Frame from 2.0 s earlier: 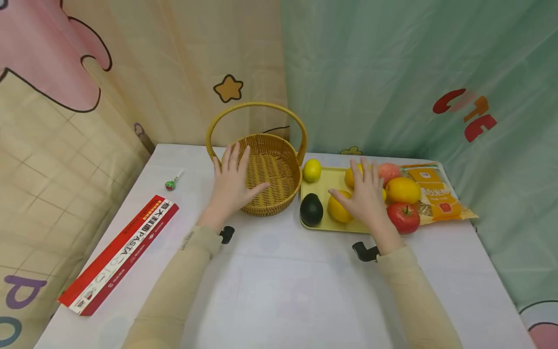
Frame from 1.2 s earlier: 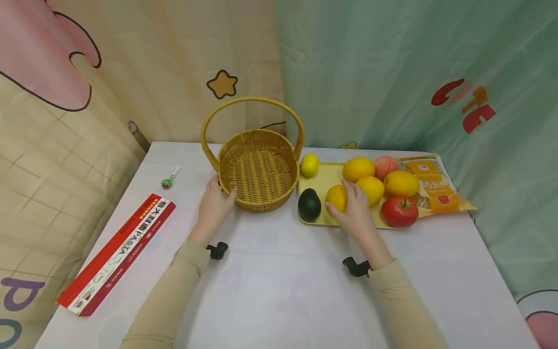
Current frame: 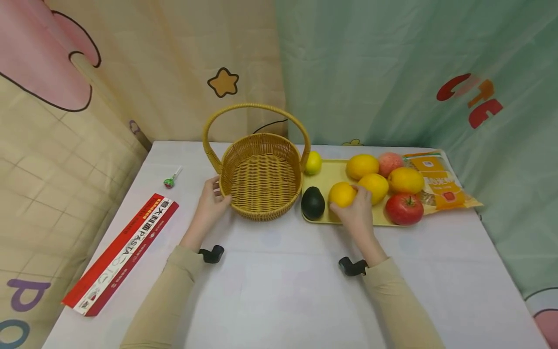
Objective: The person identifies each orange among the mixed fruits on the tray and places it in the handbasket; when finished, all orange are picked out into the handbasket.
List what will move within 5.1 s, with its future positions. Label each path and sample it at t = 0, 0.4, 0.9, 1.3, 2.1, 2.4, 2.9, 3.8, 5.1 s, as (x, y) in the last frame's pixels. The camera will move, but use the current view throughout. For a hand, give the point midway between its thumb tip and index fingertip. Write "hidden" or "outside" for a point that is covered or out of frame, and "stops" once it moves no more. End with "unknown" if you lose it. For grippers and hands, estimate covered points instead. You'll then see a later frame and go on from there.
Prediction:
orange: (342, 196) (312, 178) (261, 176) (246, 176) (245, 175) (247, 174) (248, 161) stops
orange: (373, 188) (373, 188) (373, 188) (373, 188) (373, 188) (373, 188) (373, 188) (370, 188) (338, 179)
right hand: (342, 194) (312, 177) (259, 175) (244, 176) (244, 173) (255, 174) (316, 184) (374, 178) (338, 177)

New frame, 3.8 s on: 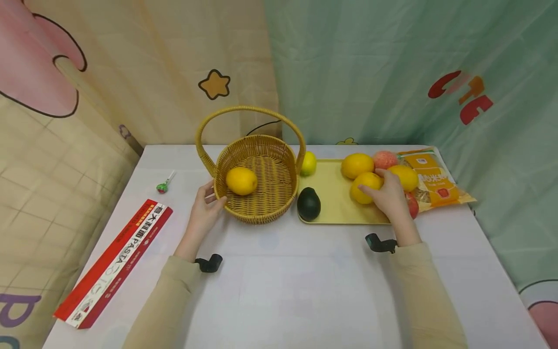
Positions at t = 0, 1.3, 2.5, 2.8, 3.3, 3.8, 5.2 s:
orange: (366, 188) (334, 181) (246, 195) (243, 192) (237, 190) (240, 191) (240, 194)
right hand: (370, 177) (334, 177) (245, 195) (242, 191) (238, 189) (248, 188) (406, 170)

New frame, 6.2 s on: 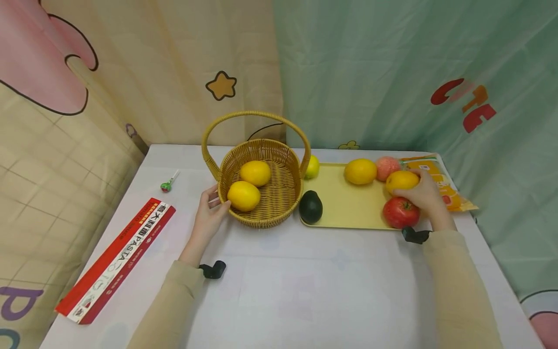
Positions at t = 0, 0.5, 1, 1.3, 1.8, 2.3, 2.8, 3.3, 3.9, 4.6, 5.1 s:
orange: (402, 182) (404, 176) (339, 182) (302, 182) (278, 183) (276, 181) (275, 180) stops
right hand: (404, 178) (408, 173) (342, 180) (304, 179) (274, 181) (271, 181) (269, 178) (269, 181) (316, 173) (360, 161) (357, 165)

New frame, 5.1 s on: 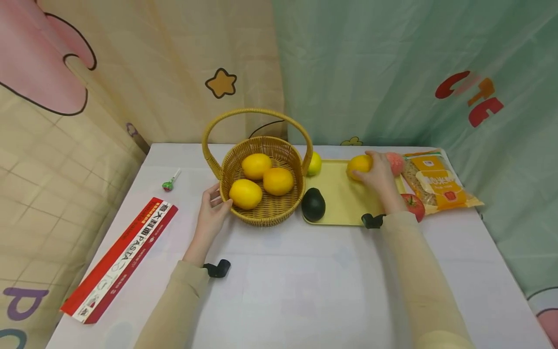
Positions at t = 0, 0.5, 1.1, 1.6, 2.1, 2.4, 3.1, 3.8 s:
orange: (359, 168) (357, 169) (356, 173) (341, 174) (298, 183) (279, 190) (273, 196) (273, 195)
right hand: (360, 162) (361, 168) (359, 172) (343, 174) (298, 183) (278, 188) (272, 195) (272, 195)

